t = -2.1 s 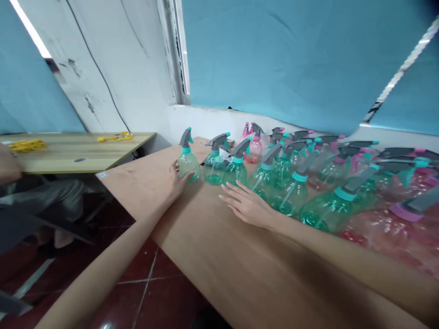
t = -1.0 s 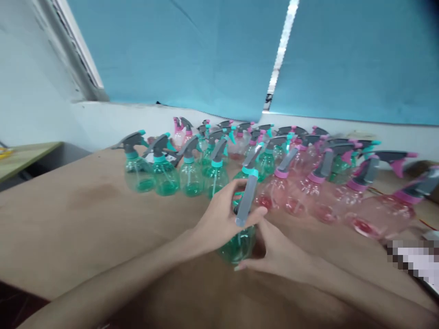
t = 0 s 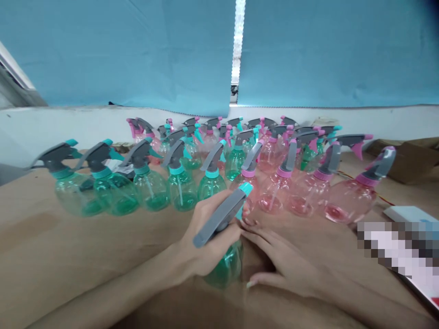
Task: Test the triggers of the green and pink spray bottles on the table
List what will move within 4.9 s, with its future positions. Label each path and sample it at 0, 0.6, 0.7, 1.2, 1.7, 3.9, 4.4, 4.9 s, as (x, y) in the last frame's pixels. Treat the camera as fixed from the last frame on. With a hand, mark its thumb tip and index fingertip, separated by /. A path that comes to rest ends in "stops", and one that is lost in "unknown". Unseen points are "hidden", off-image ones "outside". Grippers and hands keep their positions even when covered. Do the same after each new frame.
green spray bottle with grey head: (222, 245) (227, 237) stops
left hand: (235, 226)/(235, 226) (242, 218)/(238, 217) (243, 218)/(238, 218) (243, 218)/(241, 217) (242, 218)/(236, 216) (244, 222)/(245, 204) (243, 218)/(244, 201) (241, 219)/(243, 203)
right hand: (251, 287)/(240, 228) (257, 275)/(245, 234) stops

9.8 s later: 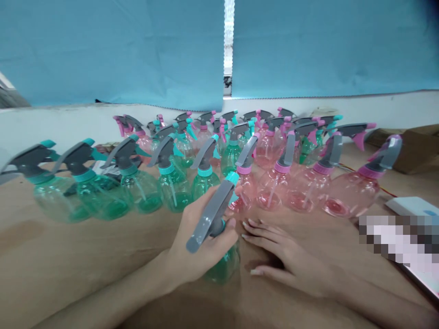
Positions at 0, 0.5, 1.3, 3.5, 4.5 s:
green spray bottle with grey head: (217, 241) (218, 240) (218, 241) outside hidden
green spray bottle with grey head: (56, 190) (56, 190) (56, 190) (56, 190) (61, 203)
left hand: (231, 220)/(236, 202) (234, 219)/(239, 200) (233, 220)/(235, 205) outside/(5, 291) unknown
right hand: (256, 276)/(243, 236) (256, 275)/(243, 236) (256, 275)/(243, 237) outside/(70, 271) (24, 219)/(44, 205)

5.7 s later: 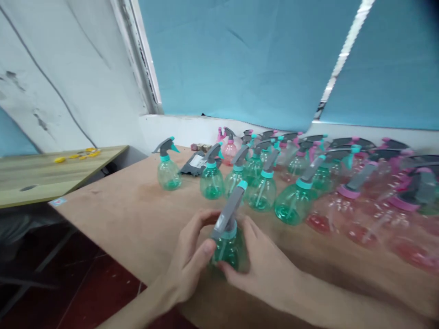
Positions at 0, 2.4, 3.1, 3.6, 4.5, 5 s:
green spray bottle with grey head: (228, 239) hidden (377, 233) (380, 234) (378, 233) (375, 233)
right hand: (224, 262)/(225, 228) (354, 304)/(328, 250) (352, 294)/(328, 251) (352, 295)/(328, 250) unknown

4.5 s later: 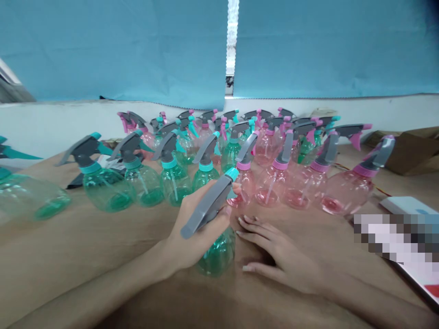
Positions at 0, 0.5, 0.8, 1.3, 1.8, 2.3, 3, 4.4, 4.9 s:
left hand: (229, 206)/(231, 206) (226, 210)/(230, 208) (225, 214)/(228, 216) (227, 206)/(228, 207) (230, 212)/(232, 199) (228, 221)/(237, 197) (229, 218)/(237, 194) (230, 214)/(234, 183) (232, 213)/(235, 183)

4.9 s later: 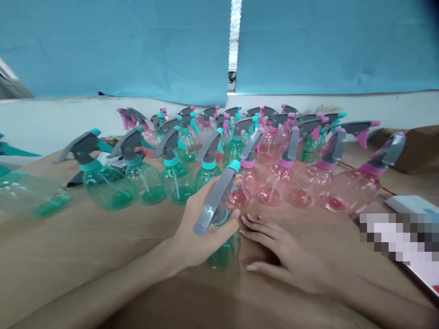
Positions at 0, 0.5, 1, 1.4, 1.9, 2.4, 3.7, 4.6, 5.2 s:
left hand: (237, 212)/(240, 181) (238, 212)/(240, 182) (238, 211)/(240, 183) (237, 212)/(240, 184) (239, 210)/(241, 182) (236, 215)/(236, 203) (237, 211)/(244, 181) (238, 211)/(244, 183) (233, 213)/(235, 197)

